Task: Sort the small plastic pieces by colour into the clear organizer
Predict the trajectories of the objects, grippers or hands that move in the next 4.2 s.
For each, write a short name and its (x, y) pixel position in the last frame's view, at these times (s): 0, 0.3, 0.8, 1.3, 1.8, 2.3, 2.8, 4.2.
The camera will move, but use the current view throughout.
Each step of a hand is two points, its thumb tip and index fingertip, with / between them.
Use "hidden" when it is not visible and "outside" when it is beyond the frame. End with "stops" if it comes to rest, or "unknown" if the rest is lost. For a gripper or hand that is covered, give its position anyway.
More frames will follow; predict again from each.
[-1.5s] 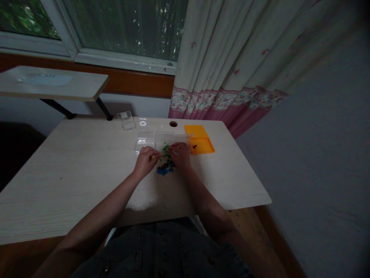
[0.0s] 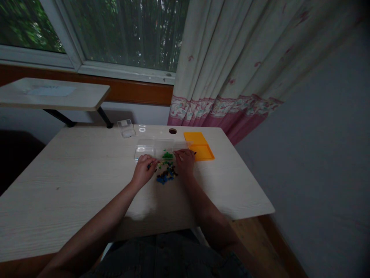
left hand: (157, 161)/(160, 162) (157, 162)/(159, 163) (158, 163)/(159, 163) (158, 163)/(159, 164) (159, 169)/(160, 166) (159, 169)/(160, 168) (160, 168)/(159, 169) (156, 161)/(157, 164)
right hand: (176, 153)/(175, 152) (175, 154)/(174, 153) (174, 155)/(174, 154) (174, 155)/(173, 154) (175, 155)/(174, 154) (174, 155)/(173, 155) (174, 155)/(174, 155) (161, 165)/(160, 163)

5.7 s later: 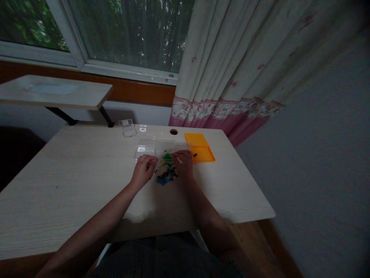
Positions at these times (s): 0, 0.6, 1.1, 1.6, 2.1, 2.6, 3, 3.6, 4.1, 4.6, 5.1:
small plastic piece: hidden hidden hidden hidden hidden hidden hidden (158, 162) (159, 163) (159, 162) (172, 155)
left hand: (155, 161)/(157, 161) (156, 162)/(157, 162) (156, 162)/(158, 163) (158, 166)/(163, 162) (159, 170)/(164, 164) (160, 170)/(161, 168) (160, 168)/(160, 168) (157, 162)/(157, 164) stops
right hand: (173, 156)/(172, 155) (176, 155)/(175, 154) (176, 156)/(175, 155) (175, 156)/(174, 156) (175, 156)/(174, 156) (175, 156)/(174, 155) (175, 156)/(174, 156) (165, 163)/(164, 161) (160, 166)/(159, 164) (163, 164)/(161, 164) (173, 156)/(171, 155)

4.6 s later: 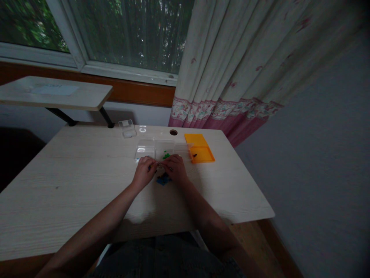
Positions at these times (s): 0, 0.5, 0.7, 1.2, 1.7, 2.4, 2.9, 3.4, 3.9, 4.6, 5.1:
small plastic piece: (159, 162) (172, 155) (174, 154) (176, 153) hidden hidden hidden hidden hidden hidden hidden
left hand: (157, 163)/(157, 165) (157, 162)/(158, 165) (157, 163)/(158, 164) (159, 168)/(160, 165) (160, 169)/(161, 167) (160, 170)/(160, 169) (159, 168)/(158, 169) (159, 165)/(158, 166) stops
right hand: (163, 165)/(161, 164) (172, 157)/(171, 156) (174, 156)/(172, 154) (176, 154)/(175, 154) (176, 155)/(175, 154) (176, 155)/(174, 155) (174, 156)/(174, 156) (174, 156)/(173, 156) (169, 159)/(168, 158) (161, 168)/(160, 166) (160, 168)/(159, 167)

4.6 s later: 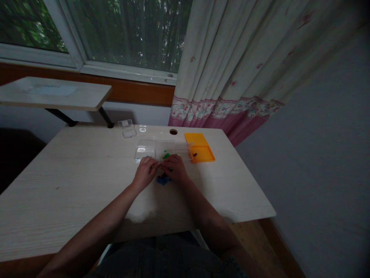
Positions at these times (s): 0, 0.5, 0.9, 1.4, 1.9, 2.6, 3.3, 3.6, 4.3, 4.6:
small plastic piece: (160, 164) (159, 164) (164, 160) (172, 155) (174, 154) hidden hidden hidden hidden hidden
left hand: (159, 164)/(158, 167) (158, 164)/(158, 168) (155, 161)/(156, 164) (151, 161)/(151, 161) (150, 163)/(148, 164) (151, 164)/(149, 165) (152, 163)/(150, 164) (154, 161)/(153, 163) (159, 163)/(157, 166) (157, 162)/(157, 165)
right hand: (161, 167)/(160, 166) (161, 168)/(160, 167) (165, 163)/(164, 162) (172, 156)/(171, 156) (176, 155)/(175, 154) (175, 156)/(173, 155) (174, 156)/(173, 154) (167, 161)/(165, 159) (161, 165)/(160, 164) (162, 164)/(160, 163)

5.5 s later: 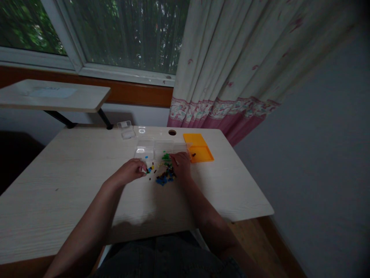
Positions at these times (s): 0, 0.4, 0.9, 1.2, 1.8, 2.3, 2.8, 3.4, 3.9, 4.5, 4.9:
small plastic piece: hidden hidden hidden hidden hidden (157, 163) (157, 163) (157, 163) (157, 164) (164, 160) (169, 155)
left hand: (146, 173)/(146, 172) (147, 172)/(147, 173) (154, 169)/(154, 170) (155, 168)/(154, 170) (156, 165)/(156, 168) stops
right hand: (171, 157)/(169, 155) (173, 157)/(171, 156) (173, 157)/(172, 156) (172, 157)/(171, 156) (172, 158)/(171, 157) (172, 157)/(171, 156) (160, 167)/(159, 164) (158, 168)/(158, 167) (159, 168)/(158, 167) (165, 161)/(163, 161) (171, 157)/(168, 156)

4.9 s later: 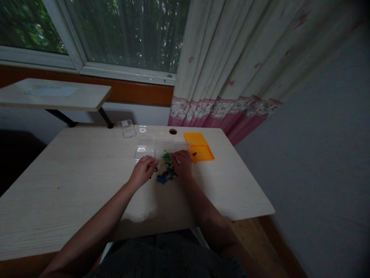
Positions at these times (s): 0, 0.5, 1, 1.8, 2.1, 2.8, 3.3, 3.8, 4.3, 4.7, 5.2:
small plastic piece: hidden hidden hidden hidden hidden (156, 161) (158, 162) (158, 162) (171, 154) (173, 154) hidden
left hand: (156, 162)/(156, 166) (153, 161)/(153, 163) (153, 165)/(154, 165) (155, 169)/(157, 167) (156, 169)/(156, 169) (155, 162)/(155, 163) (157, 162)/(156, 166) (157, 162)/(157, 166) (156, 161)/(157, 165) (157, 162)/(157, 166) (162, 167)/(168, 162)
right hand: (171, 156)/(169, 155) (175, 154)/(173, 153) (174, 155)/(173, 154) (173, 157)/(171, 156) (173, 157)/(171, 155) (166, 161)/(164, 160) (161, 165)/(159, 163) (160, 165)/(159, 164) (172, 156)/(170, 156) stops

